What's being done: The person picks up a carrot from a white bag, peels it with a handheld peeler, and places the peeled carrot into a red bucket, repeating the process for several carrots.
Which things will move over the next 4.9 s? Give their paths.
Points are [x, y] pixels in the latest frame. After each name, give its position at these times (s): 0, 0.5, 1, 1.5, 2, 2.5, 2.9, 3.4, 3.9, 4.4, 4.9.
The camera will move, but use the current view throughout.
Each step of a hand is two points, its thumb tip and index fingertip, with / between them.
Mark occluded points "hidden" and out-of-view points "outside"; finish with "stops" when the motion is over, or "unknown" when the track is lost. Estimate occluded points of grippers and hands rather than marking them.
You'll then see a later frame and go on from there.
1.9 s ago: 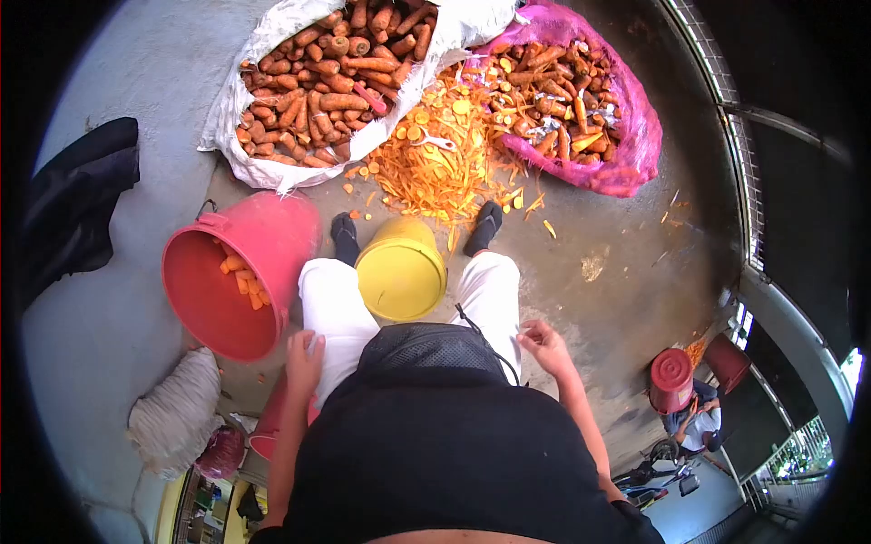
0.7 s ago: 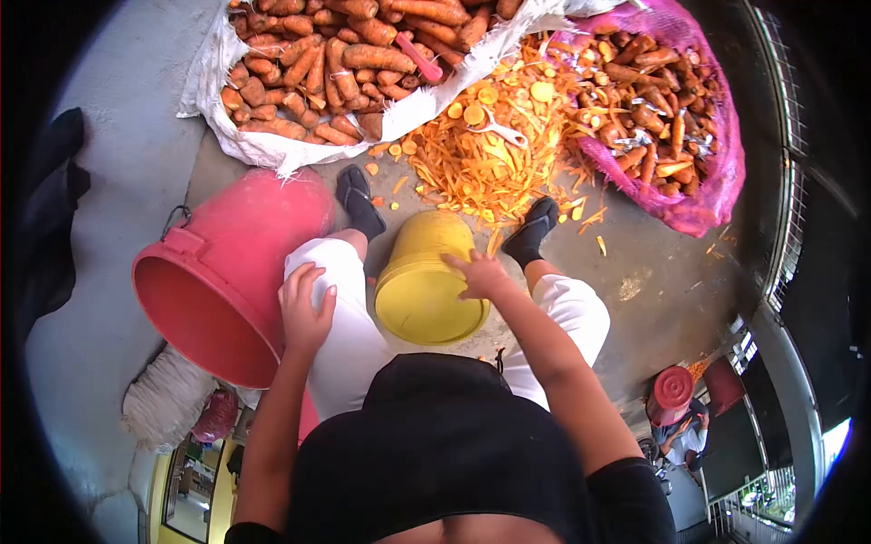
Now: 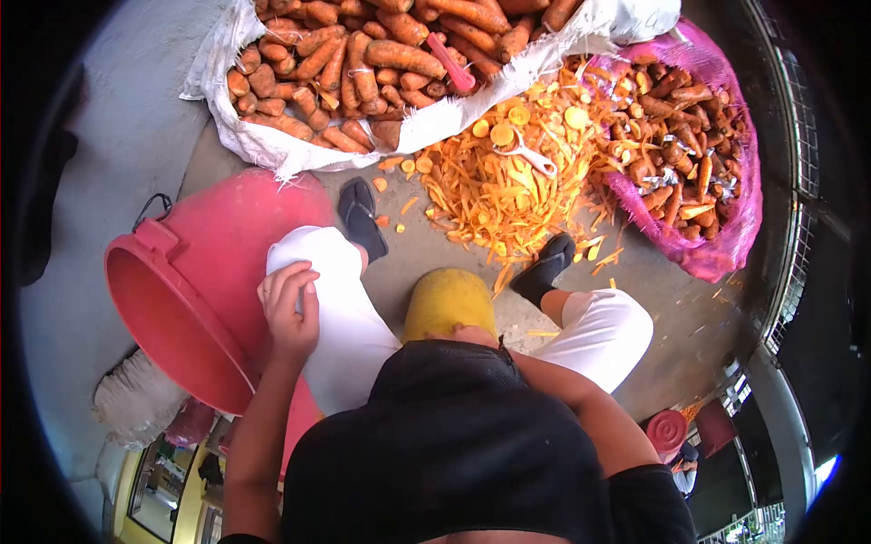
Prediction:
yellow bucket: [449, 307] [455, 289] hidden hidden hidden hidden hidden hidden hidden hidden hidden
large red bucket with peeled carrots: [211, 288] [211, 288] [211, 288] [211, 288] [211, 288] [211, 288] [194, 295] stops
left hand: [309, 288]/[312, 279] [326, 302]/[325, 298] [331, 355]/[321, 347] [441, 317]/[435, 307] [446, 311]/[440, 298] [257, 421]/[234, 421] [246, 390]/[250, 388] [242, 393]/[244, 388] [243, 398]/[244, 392] stops
right hand: [440, 356]/[443, 344] [457, 320]/[463, 304] [531, 296]/[526, 280] [563, 289]/[571, 286] [542, 291]/[557, 287] [541, 296]/[554, 290] [536, 292]/[550, 286] [542, 297]/[553, 291] [544, 295]/[555, 290] [538, 290]/[551, 283] [536, 288]/[549, 280]

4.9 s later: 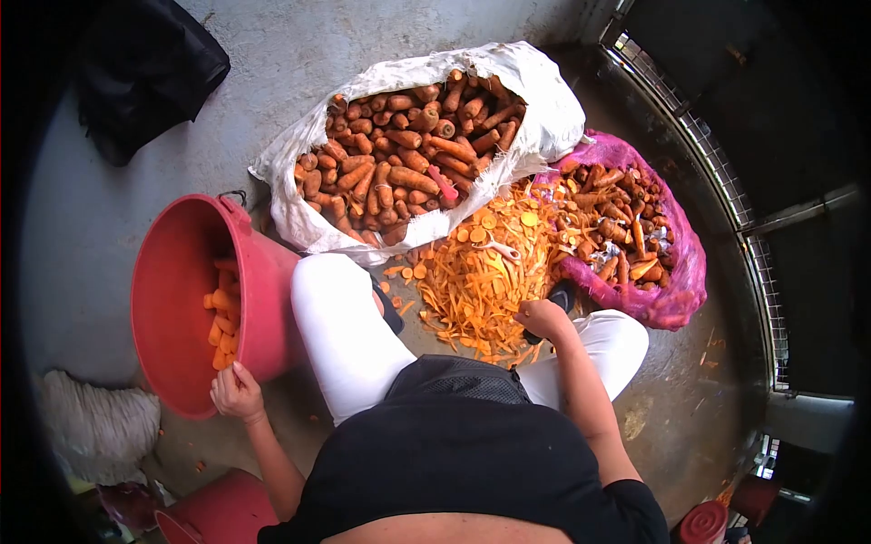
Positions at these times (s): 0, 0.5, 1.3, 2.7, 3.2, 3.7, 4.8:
right hand: [516, 317]/[526, 316] [515, 315]/[526, 316] [514, 317]/[523, 316] [514, 316]/[524, 316] [514, 316]/[525, 318] [514, 317]/[524, 317] [484, 334]/[489, 344]

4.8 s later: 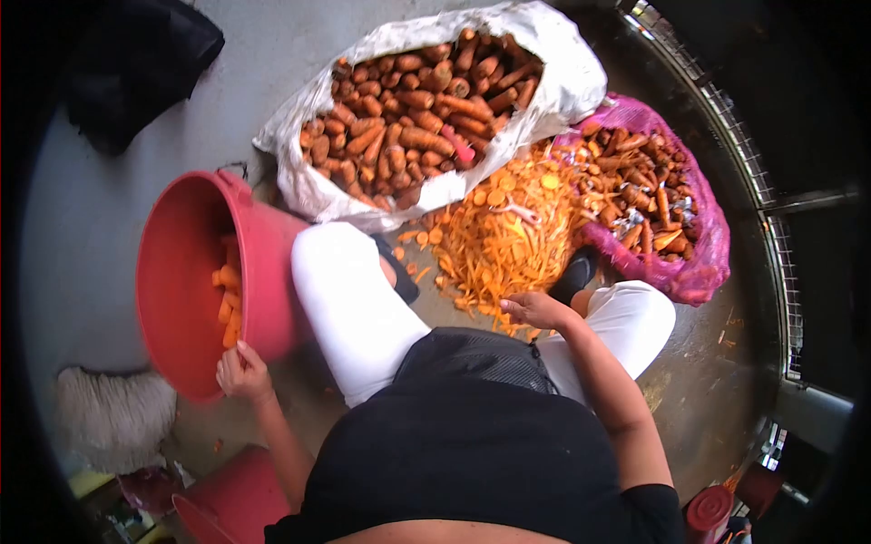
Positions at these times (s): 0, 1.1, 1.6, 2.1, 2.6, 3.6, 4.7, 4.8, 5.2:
left hand: [237, 340]/[238, 348] [452, 311]/[471, 337] [447, 318]/[467, 337] [448, 319]/[469, 337] [444, 312]/[465, 328] [382, 158]/[380, 167] [401, 189]/[391, 192] stops
right hand: [504, 303]/[509, 314] [527, 303]/[494, 332] [522, 313]/[492, 333] [704, 466]/[727, 414] unknown

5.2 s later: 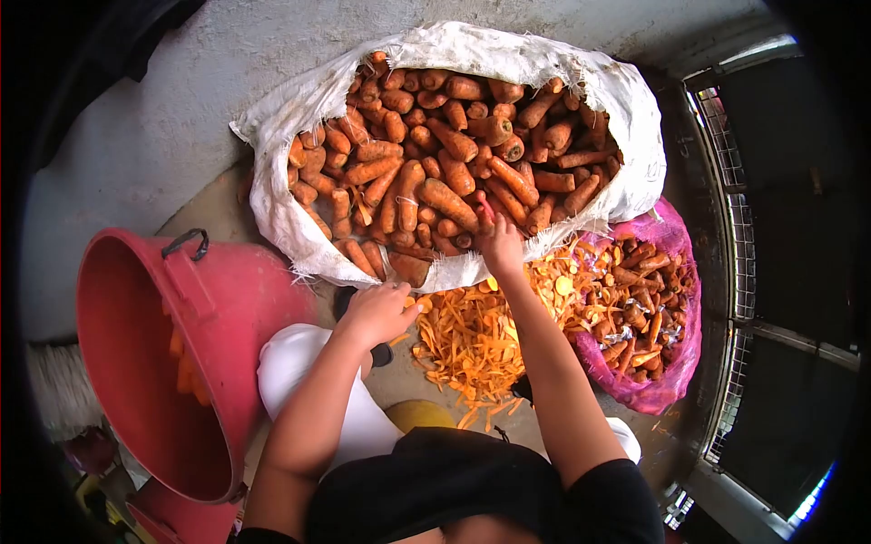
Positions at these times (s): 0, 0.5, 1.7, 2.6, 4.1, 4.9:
pink-handled knife: [485, 212] [502, 286] [550, 410] [532, 393] [529, 379] [502, 218]
left hand: [417, 309]/[400, 295] [419, 308]/[402, 295] [429, 332]/[413, 315] unknown
right hand: [486, 234]/[497, 216] [511, 326]/[498, 303] [558, 438]/[550, 419] [537, 428]/[519, 429] [529, 398]/[528, 387] [496, 231]/[503, 228]

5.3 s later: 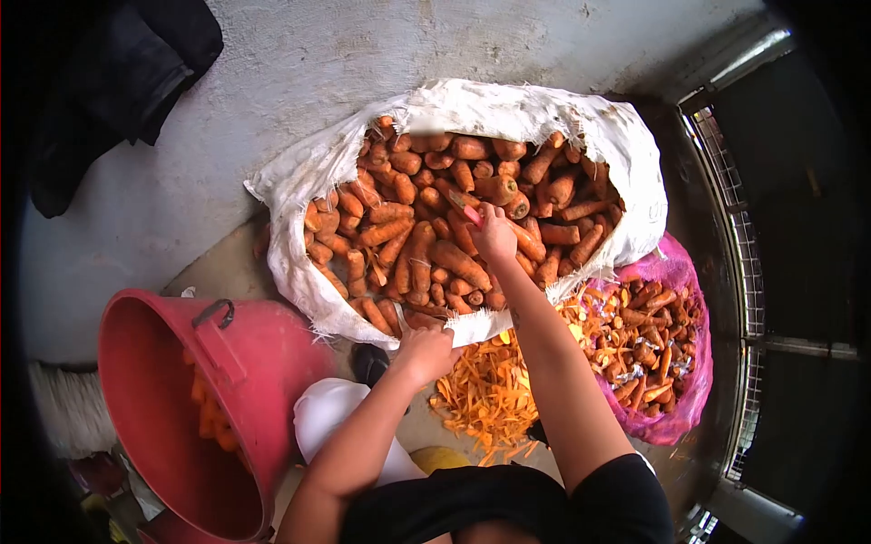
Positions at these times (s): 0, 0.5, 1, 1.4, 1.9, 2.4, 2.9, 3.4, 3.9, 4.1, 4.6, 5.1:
pink-handled knife: [467, 209] [456, 204] [525, 311] [561, 452] [567, 478] [563, 477] [562, 474] [539, 465] [530, 445] [527, 435] [525, 427] [549, 394]
large carrot: [463, 234] [463, 232] [480, 274] [516, 417] [534, 454] [532, 451] [526, 453] [505, 445] [493, 430] [494, 423] [491, 418] [494, 393]
left hand: [459, 351]/[442, 339] [450, 349]/[434, 337] [455, 318]/[443, 307] [539, 463]/[532, 427] [526, 486]/[536, 462] [525, 483]/[532, 458] [520, 484]/[526, 462] [501, 479]/[506, 443] [488, 466]/[489, 429] [489, 459]/[492, 424] [489, 455]/[487, 421] [527, 407]/[512, 391]
right hand: [470, 227]/[483, 208] [454, 214]/[479, 204] [506, 314]/[509, 323] [547, 457]/[550, 430] [568, 490]/[556, 478] [563, 489]/[549, 483] [558, 490]/[548, 479] [543, 478]/[533, 463] [528, 458]/[523, 447] [528, 446]/[522, 438] [528, 438]/[520, 431] [542, 406]/[543, 403]

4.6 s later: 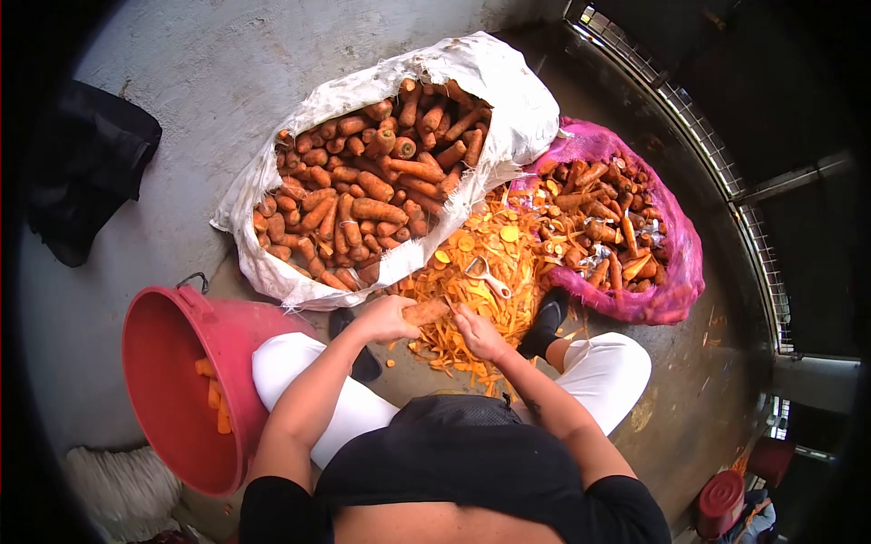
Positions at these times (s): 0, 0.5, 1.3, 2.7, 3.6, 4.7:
pink-handled knife: [453, 309] [491, 287] [493, 252] hidden hidden hidden
large carrot: [423, 313] [404, 281] [398, 272] [442, 316] [446, 338] [453, 345]
pale pink Y-shaped peeler: [487, 277] [487, 277] [487, 277] [473, 320] [462, 350] [474, 316]
left hand: [416, 336]/[414, 313] [416, 268]/[418, 272] [394, 248]/[408, 267] [434, 295]/[457, 297] [450, 302]/[468, 316] [455, 310]/[474, 320]
right hand: [456, 315]/[456, 318] [486, 298]/[493, 299] [485, 278]/[498, 268] [476, 293]/[494, 305] [463, 321]/[485, 331] [489, 285]/[499, 298]

